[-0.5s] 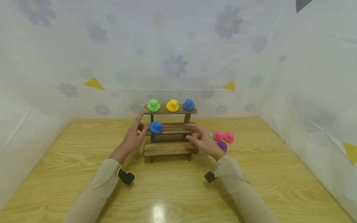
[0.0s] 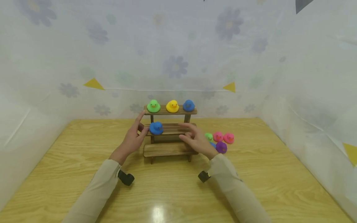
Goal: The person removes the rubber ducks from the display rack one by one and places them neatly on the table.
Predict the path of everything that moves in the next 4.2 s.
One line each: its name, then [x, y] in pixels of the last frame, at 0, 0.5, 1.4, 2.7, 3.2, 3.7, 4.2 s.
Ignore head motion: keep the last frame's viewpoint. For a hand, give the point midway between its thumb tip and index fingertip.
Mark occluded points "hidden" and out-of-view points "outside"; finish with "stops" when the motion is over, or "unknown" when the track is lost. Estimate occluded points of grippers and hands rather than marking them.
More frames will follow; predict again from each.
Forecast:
blue rubber duck: [156, 129] [156, 129] [156, 129] [157, 128] [161, 129] [165, 129] [171, 129]
right hand: [181, 130] [174, 130] [163, 128] [162, 127] [166, 128] [169, 128] [177, 128]

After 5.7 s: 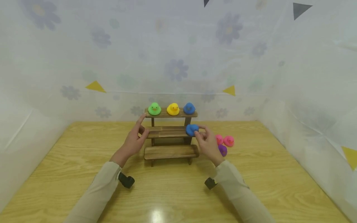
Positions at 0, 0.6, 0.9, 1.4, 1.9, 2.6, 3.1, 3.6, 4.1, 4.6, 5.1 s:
blue rubber duck: [192, 130] [200, 129] [203, 129] [211, 132] [218, 136] [227, 140] [233, 144] [233, 147] stops
right hand: [197, 130] [204, 129] [207, 129] [214, 132] [222, 136] [231, 140] [236, 145] [236, 148] stops

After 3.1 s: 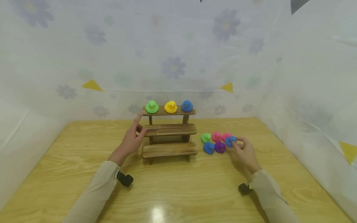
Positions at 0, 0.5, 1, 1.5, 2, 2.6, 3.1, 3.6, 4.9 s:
right hand: [234, 142] [234, 145] [234, 146] [236, 146] [235, 146] [235, 143] [233, 141] [229, 139] [212, 125]

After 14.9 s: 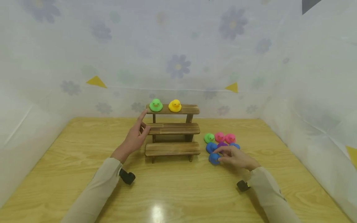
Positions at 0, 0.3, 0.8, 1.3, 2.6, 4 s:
right hand: [218, 158] [219, 156] [219, 154] [218, 148] [215, 139] [200, 121]

